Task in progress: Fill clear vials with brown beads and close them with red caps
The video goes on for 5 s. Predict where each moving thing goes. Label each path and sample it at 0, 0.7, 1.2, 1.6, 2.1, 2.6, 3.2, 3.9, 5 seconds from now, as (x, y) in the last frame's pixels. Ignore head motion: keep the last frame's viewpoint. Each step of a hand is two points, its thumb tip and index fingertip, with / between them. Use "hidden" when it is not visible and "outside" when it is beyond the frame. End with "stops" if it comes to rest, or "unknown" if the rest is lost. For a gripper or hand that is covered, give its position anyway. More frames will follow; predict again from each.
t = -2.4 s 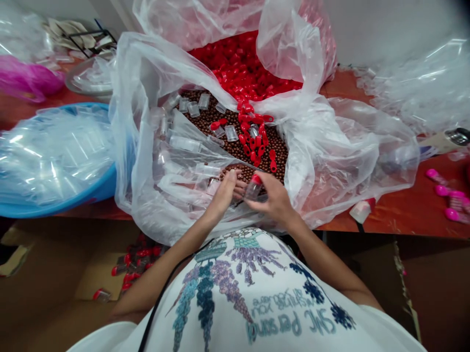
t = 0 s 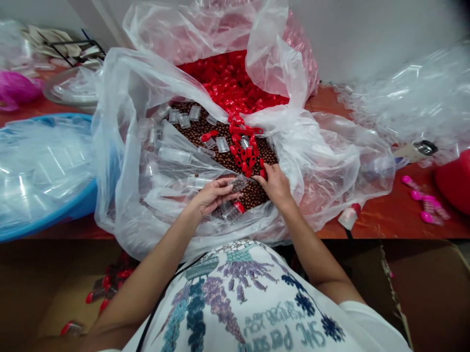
clear plastic vial: (239, 183) (244, 187) (245, 188) (246, 194) (244, 195) (233, 208) (237, 210) (213, 200) (231, 212)
red vial cap: hidden (252, 173) (254, 172) (248, 179) (240, 181) (237, 193) (238, 200) (215, 190) (231, 200)
left hand: (234, 190)/(236, 180) (240, 196)/(242, 185) (241, 199)/(242, 187) (245, 201)/(244, 191) (243, 201)/(241, 191) (234, 184)/(244, 193) (240, 190)/(244, 203) (218, 182)/(225, 177) (230, 191)/(242, 191)
right hand: (258, 175)/(262, 164) (257, 178)/(255, 172) (259, 180)/(256, 169) (252, 188)/(250, 172) (242, 203)/(244, 176) (234, 217)/(233, 195) (236, 219)/(236, 194) (246, 206)/(251, 181) (230, 222)/(229, 197)

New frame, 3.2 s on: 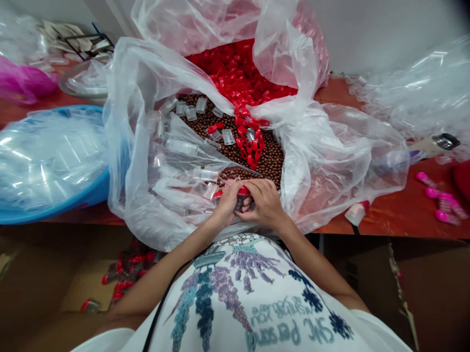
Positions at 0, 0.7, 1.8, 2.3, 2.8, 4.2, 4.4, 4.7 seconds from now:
clear plastic vial: (242, 200) (219, 189) (235, 202) (237, 212) (238, 207) (239, 197) stops
red vial cap: (243, 191) (220, 180) (236, 191) (237, 201) (239, 197) (241, 191) stops
clear plastic vial: hidden hidden hidden hidden hidden (256, 182) (257, 180) (248, 173)
left hand: (245, 181)/(249, 194) (223, 172)/(231, 168) (235, 181)/(247, 182) (217, 178)/(219, 173) (230, 189)/(235, 182) (256, 180)/(254, 178) (256, 180)/(255, 177) (245, 175)/(245, 171)
right hand: (240, 209)/(241, 184) (250, 197)/(256, 172) (234, 212)/(234, 188) (235, 230)/(237, 197) (238, 220)/(238, 193) (285, 185)/(277, 177) (287, 183)/(277, 171) (271, 164)/(263, 159)

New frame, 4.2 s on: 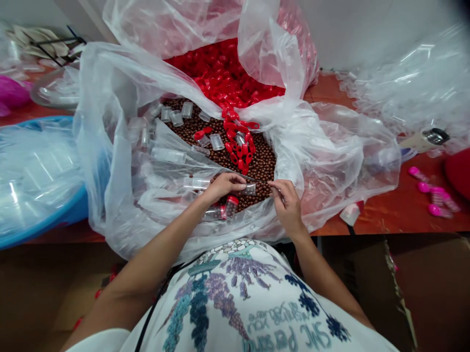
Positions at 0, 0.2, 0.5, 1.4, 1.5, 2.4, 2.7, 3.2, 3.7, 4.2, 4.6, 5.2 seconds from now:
clear plastic vial: (248, 189) (248, 187) (238, 181) (227, 182) (227, 184) (226, 200) (225, 200) (218, 196) (227, 203) (229, 207) (227, 205) (221, 202)
red vial cap: hidden hidden hidden (233, 168) (230, 171) (228, 187) (227, 188) (221, 181) (231, 190) (230, 195) (228, 194) (226, 190)
left hand: (247, 187)/(245, 184) (247, 187)/(247, 183) (234, 184)/(235, 178) (224, 190)/(227, 178) (226, 191)/(228, 178) (220, 175)/(235, 181) (219, 176)/(231, 177) (205, 171)/(227, 171) (222, 177)/(240, 177) (221, 178)/(244, 181) (216, 175)/(241, 181) (216, 176)/(235, 175)
right hand: (277, 191)/(268, 183) (278, 189)/(267, 178) (261, 170)/(253, 164) (236, 172)/(232, 162) (233, 174)/(229, 166) (226, 208)/(224, 183) (231, 204)/(230, 175) (254, 178)/(251, 178) (235, 183)/(226, 182) (234, 197)/(221, 199) (231, 191)/(219, 182) (252, 183)/(243, 176)

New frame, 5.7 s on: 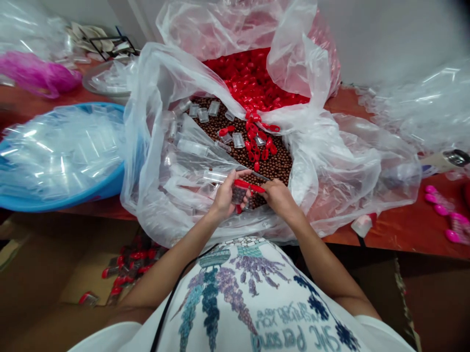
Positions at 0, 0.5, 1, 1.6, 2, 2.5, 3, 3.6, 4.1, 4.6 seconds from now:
clear plastic vial: hidden hidden hidden hidden hidden (232, 206) (224, 188) (141, 238) hidden hidden
red vial cap: hidden hidden hidden hidden hidden (232, 202) (229, 184) (140, 229) hidden hidden
clear plastic vial: (239, 195) (245, 201) (242, 189) (248, 199) (250, 196) (247, 203) (247, 196) (159, 248) hidden hidden
red vial cap: (244, 184) (248, 190) (247, 178) (251, 187) (252, 185) (246, 193) (252, 186) (160, 236) hidden hidden
left hand: (235, 170)/(251, 171) (244, 172)/(259, 177) (233, 160)/(253, 165) (251, 179)/(258, 177) (242, 177)/(251, 178) (235, 217)/(230, 197) (233, 196)/(234, 186) (150, 257)/(158, 213) (110, 244)/(103, 241) (217, 198)/(219, 192)
right hand: (260, 191)/(258, 192) (250, 191)/(243, 188) (256, 194)/(260, 188) (244, 208)/(250, 182) (249, 204)/(253, 179) (245, 216)/(244, 188) (242, 210)/(246, 182) (220, 220)/(224, 184) (227, 200)/(220, 198) (238, 207)/(231, 207)

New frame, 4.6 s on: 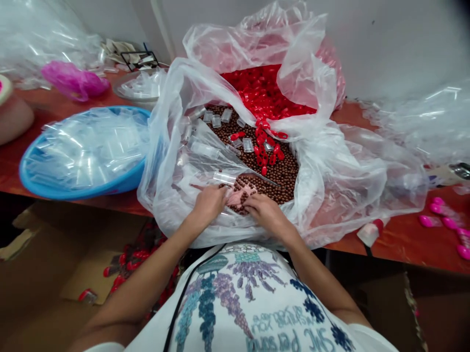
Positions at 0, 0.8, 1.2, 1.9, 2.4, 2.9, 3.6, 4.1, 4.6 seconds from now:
clear plastic vial: hidden (258, 194) (269, 191) (262, 186) (254, 186) (251, 182) (243, 185) (250, 192) (254, 197)
red vial cap: hidden hidden hidden hidden hidden hidden (261, 167) (259, 182) (263, 190)
left hand: (226, 197)/(228, 192) (257, 197)/(263, 191) (267, 196)/(269, 186) (260, 191)/(261, 181) (251, 193)/(251, 181) (249, 189)/(248, 179) (245, 187)/(245, 180) (251, 193)/(253, 183) (255, 196)/(257, 188)
right hand: (246, 207)/(240, 207) (281, 215)/(273, 209) (288, 214)/(281, 207) (279, 191)/(272, 187) (267, 182)/(262, 179) (270, 176)/(264, 170) (262, 165)/(262, 160) (260, 186)/(261, 183) (263, 195)/(262, 190)

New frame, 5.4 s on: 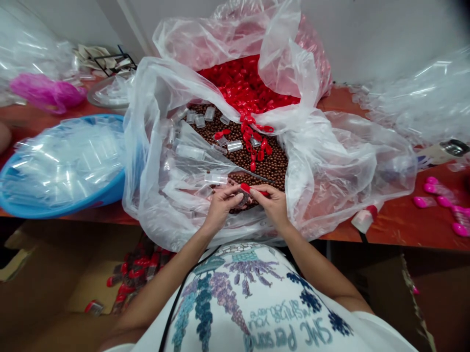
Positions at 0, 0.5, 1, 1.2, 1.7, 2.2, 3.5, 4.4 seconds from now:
clear plastic vial: (243, 198) (240, 200) (242, 202) (241, 202) (245, 201) (242, 206) (238, 211) (245, 195)
red vial cap: (249, 190) (245, 190) (245, 192) (244, 194) (245, 189) (243, 197) (237, 201) (247, 185)
left hand: (245, 196)/(245, 186) (243, 199)/(243, 186) (244, 201)/(245, 190) (246, 201)/(246, 191) (244, 194)/(244, 186) (240, 189)/(247, 192) (237, 194)/(239, 201) (237, 185)/(244, 189)
right hand: (253, 192)/(250, 189) (246, 206)/(243, 188) (249, 200)/(244, 191) (250, 200)/(245, 192) (241, 210)/(244, 186) (239, 216)/(241, 191) (236, 218)/(237, 195) (246, 204)/(251, 181)

